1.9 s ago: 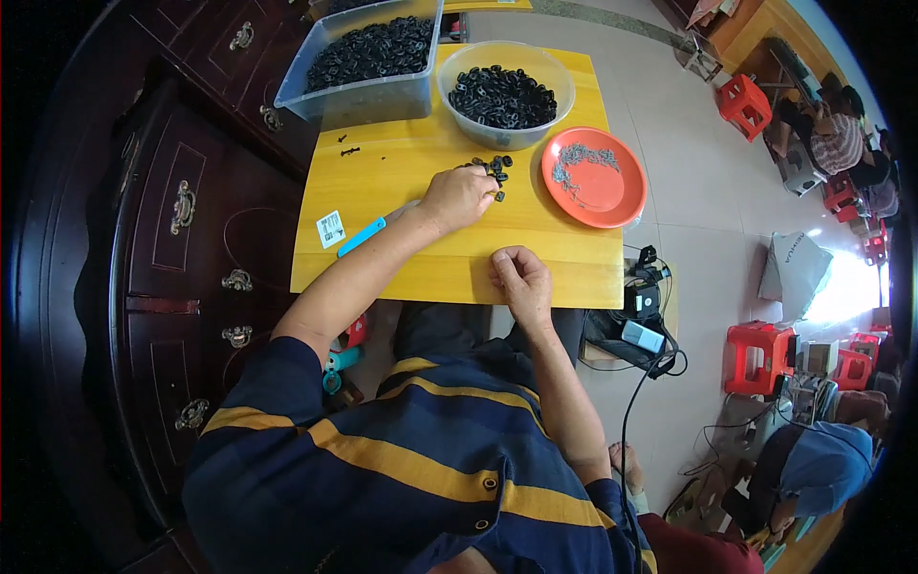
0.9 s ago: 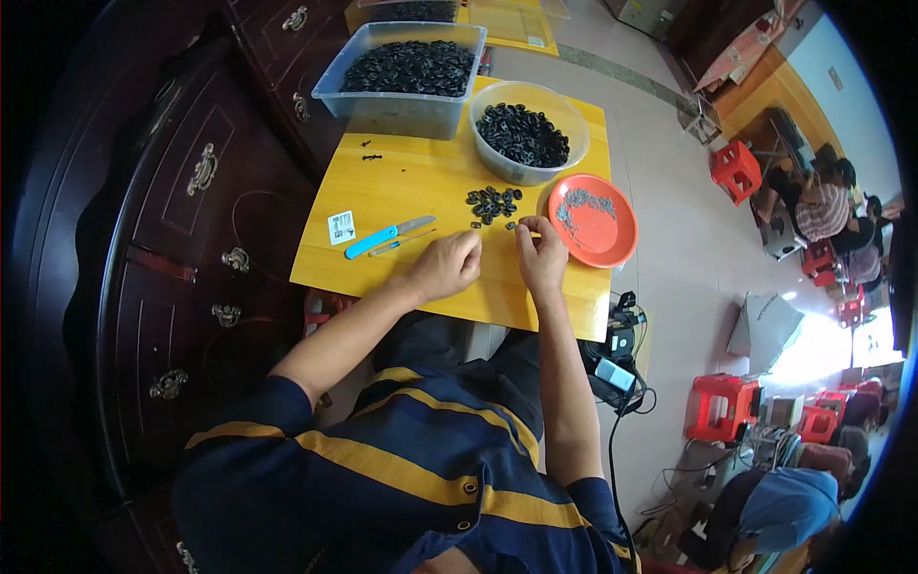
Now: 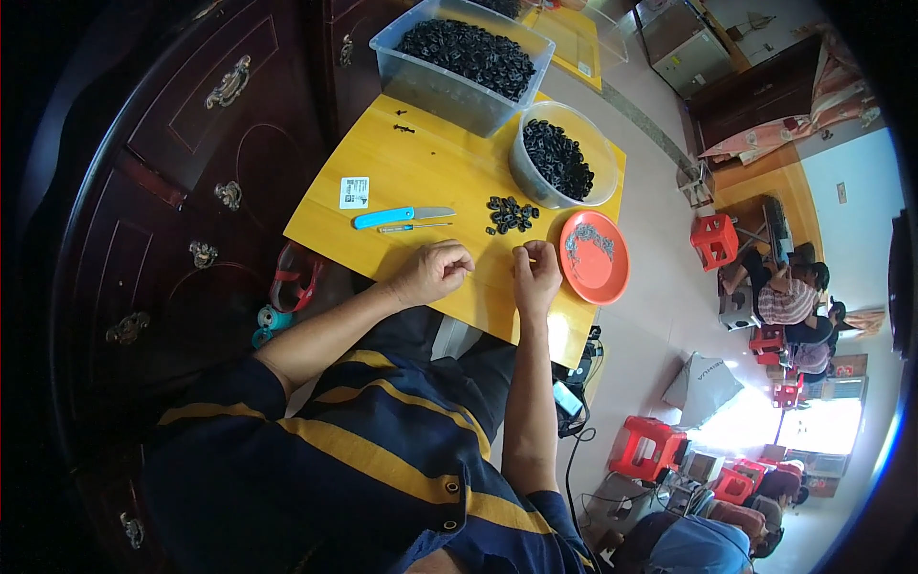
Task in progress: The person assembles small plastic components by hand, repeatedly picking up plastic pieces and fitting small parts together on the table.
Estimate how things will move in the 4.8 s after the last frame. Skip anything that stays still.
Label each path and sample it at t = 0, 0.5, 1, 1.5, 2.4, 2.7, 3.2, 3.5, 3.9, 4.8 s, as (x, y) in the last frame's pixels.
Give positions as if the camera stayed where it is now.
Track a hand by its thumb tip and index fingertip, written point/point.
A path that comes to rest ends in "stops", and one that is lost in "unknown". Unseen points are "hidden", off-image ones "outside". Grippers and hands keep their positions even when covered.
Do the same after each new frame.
small black plastic buckle frame: (518, 268) (518, 286) (515, 290) (509, 292) (502, 293) (508, 289) (519, 290) stops
left hand: (461, 271)/(464, 267) (482, 280)/(486, 279) (503, 289)/(507, 285) (502, 290)/(510, 280) (502, 290)/(508, 280) (505, 290)/(512, 279) (489, 245)/(497, 226) (498, 257)/(505, 239) (498, 251)/(500, 244) (504, 250)/(511, 247)
right hand: (521, 251)/(525, 250) (521, 290)/(524, 281) (519, 296)/(515, 290) (514, 297)/(511, 290) (507, 298)/(505, 291) (513, 296)/(512, 289) (525, 296)/(527, 289) stops

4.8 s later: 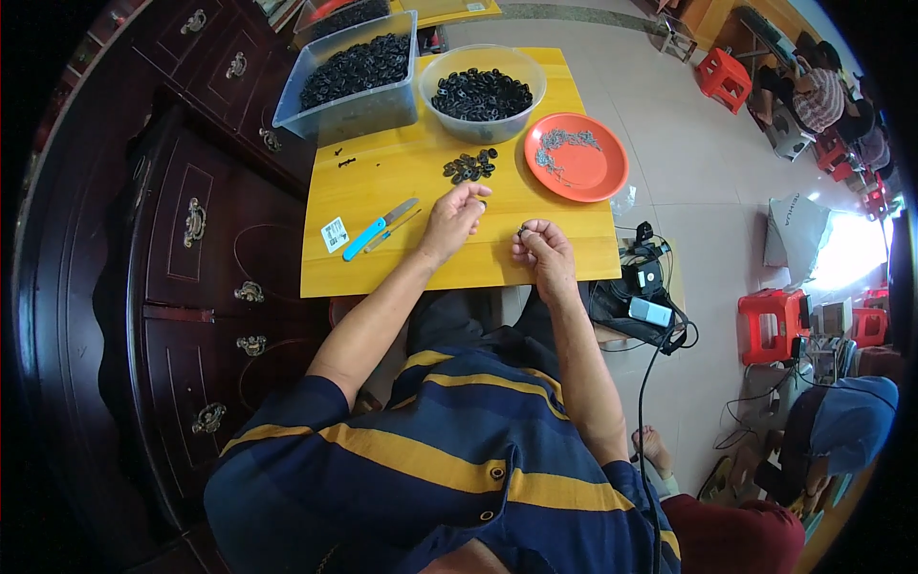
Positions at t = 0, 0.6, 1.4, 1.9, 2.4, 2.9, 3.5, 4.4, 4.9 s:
small black plastic buckle frame: (521, 232) (522, 232) (519, 235) (517, 238) (518, 238) (514, 236) (510, 236) (499, 236) hidden
black oval plastic cap: (482, 204) (502, 225) (501, 226) (510, 234) (513, 235) (512, 234) (508, 235) (498, 234) hidden
left hand: (481, 204)/(488, 197) (504, 233)/(508, 220) (501, 234)/(504, 221) (509, 241)/(516, 228) (512, 245)/(523, 233) (514, 246)/(518, 220) (511, 243)/(515, 225) (498, 241)/(499, 227) (402, 133)/(402, 122)
right hand: (526, 232)/(526, 226) (526, 233)/(525, 228) (524, 237)/(523, 232) (524, 241)/(522, 236) (523, 240)/(516, 240) (524, 234)/(519, 232) (523, 233)/(517, 236) (513, 231)/(507, 239) (506, 232)/(500, 239)

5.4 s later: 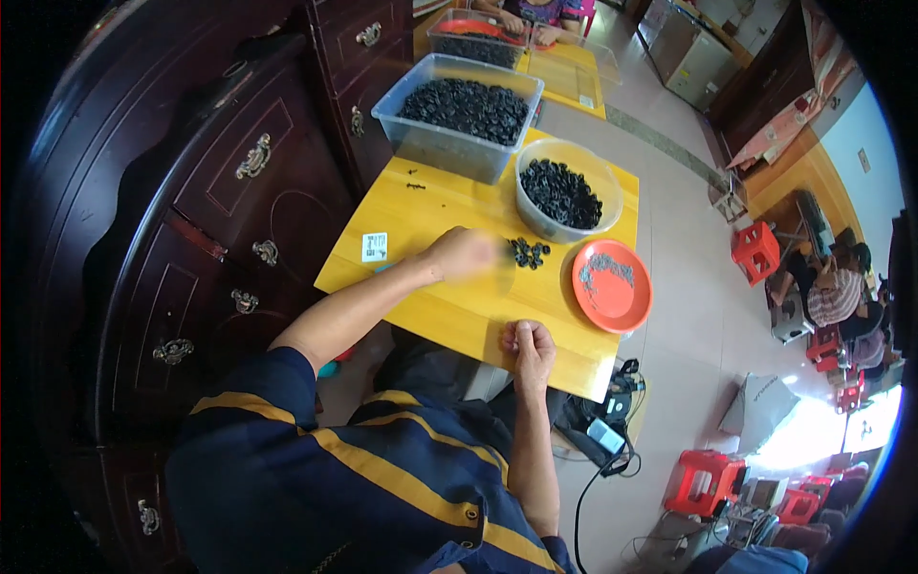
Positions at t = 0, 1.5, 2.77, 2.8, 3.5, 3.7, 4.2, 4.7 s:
small black plastic buckle frame: (506, 284) (506, 284) (543, 330) (544, 330) (544, 337) (544, 333) stops
left hand: (491, 257)/(493, 254) (532, 252)/(527, 252) (593, 286)/(590, 283) (592, 285)/(590, 283) (588, 285)/(587, 283) (584, 283)/(584, 280) (588, 283)/(590, 277) (599, 277)/(603, 279)
right hand: (524, 321)/(515, 328) (518, 320)/(506, 325) (548, 333)/(545, 328) (548, 333)/(544, 328) (548, 338)/(544, 332) (546, 335)/(544, 328) (549, 333)/(546, 326) (553, 330)/(551, 323)

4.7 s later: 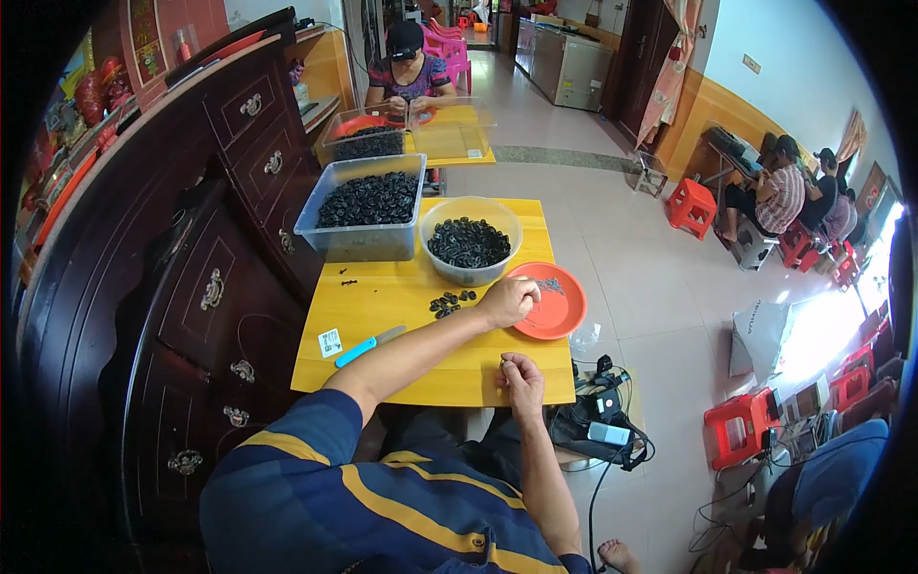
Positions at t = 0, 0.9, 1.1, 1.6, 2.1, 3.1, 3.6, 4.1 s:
small black plastic buckle frame: (503, 362) (473, 359) (473, 363) (469, 362) (468, 365) (474, 362) stops
left hand: (528, 300)/(533, 301) (444, 356)/(448, 356) (450, 356)/(453, 355) (458, 356)/(456, 342) (458, 357)/(458, 344) (457, 340)/(458, 325) (461, 337)/(458, 329) (462, 339)/(460, 341)
right hand: (507, 362)/(504, 357) (477, 360)/(475, 354) (477, 364)/(474, 357) (475, 361)/(476, 357) (471, 364)/(473, 359) (478, 362)/(479, 356) (474, 359)/(476, 354) (476, 354)/(478, 349)

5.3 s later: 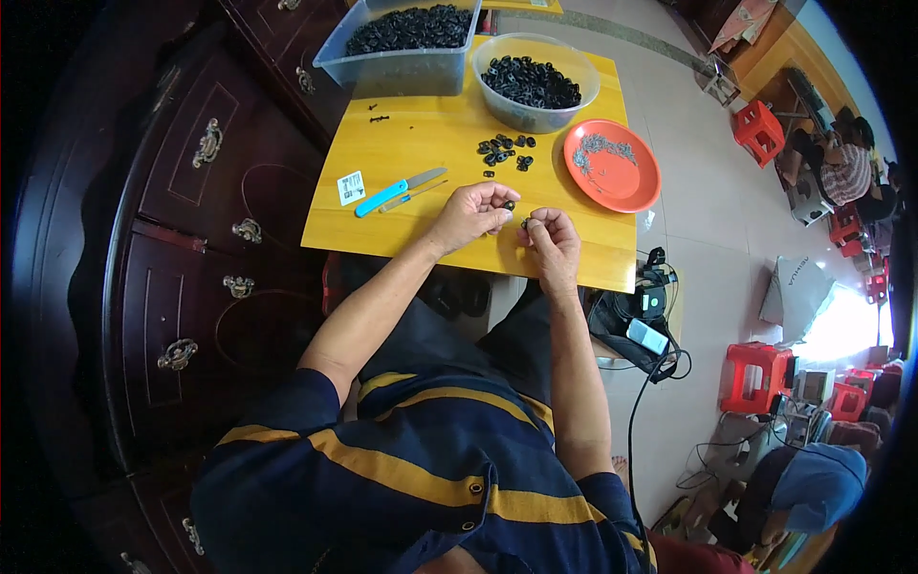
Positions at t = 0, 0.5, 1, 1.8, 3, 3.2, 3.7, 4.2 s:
black oval plastic cap: (508, 205) (511, 215) (507, 210) (517, 219) (539, 214) (536, 213) stops
left hand: (509, 215)/(517, 202) (514, 227)/(519, 209) (509, 223)/(515, 205) (517, 229)/(525, 214) (536, 232)/(548, 199) (535, 224)/(541, 202) (528, 223)/(533, 204) (529, 221)/(532, 209)
right hand: (533, 221)/(534, 215) (532, 223)/(533, 219) (534, 224)/(537, 221) (531, 223)/(532, 221) (547, 212)/(553, 214) stops

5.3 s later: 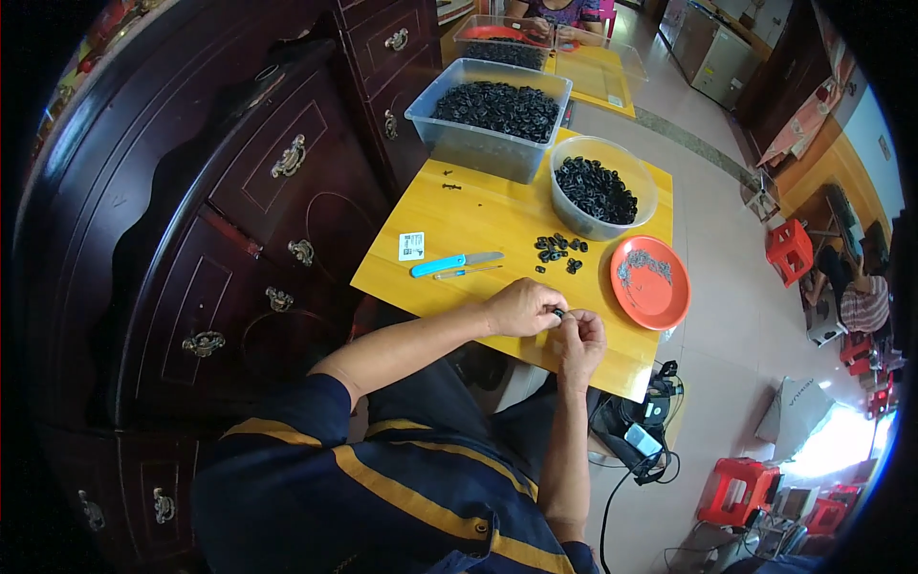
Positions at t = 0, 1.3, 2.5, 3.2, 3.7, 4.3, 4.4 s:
small black plastic buckle frame: (541, 268) (541, 268) (625, 335) (628, 332) (622, 332) (563, 317) (561, 317)
left hand: (552, 319)/(558, 311) (547, 259)/(554, 253) (606, 305)/(603, 301) (621, 287)/(617, 282) (599, 293)/(597, 293) (535, 299)/(542, 295) (537, 300)/(543, 292)
right hand: (567, 315)/(569, 318) (551, 321)/(554, 322) (602, 328)/(598, 329) (586, 331)/(592, 322) (589, 333)/(593, 323) (559, 320)/(561, 312) (560, 319)/(565, 311)

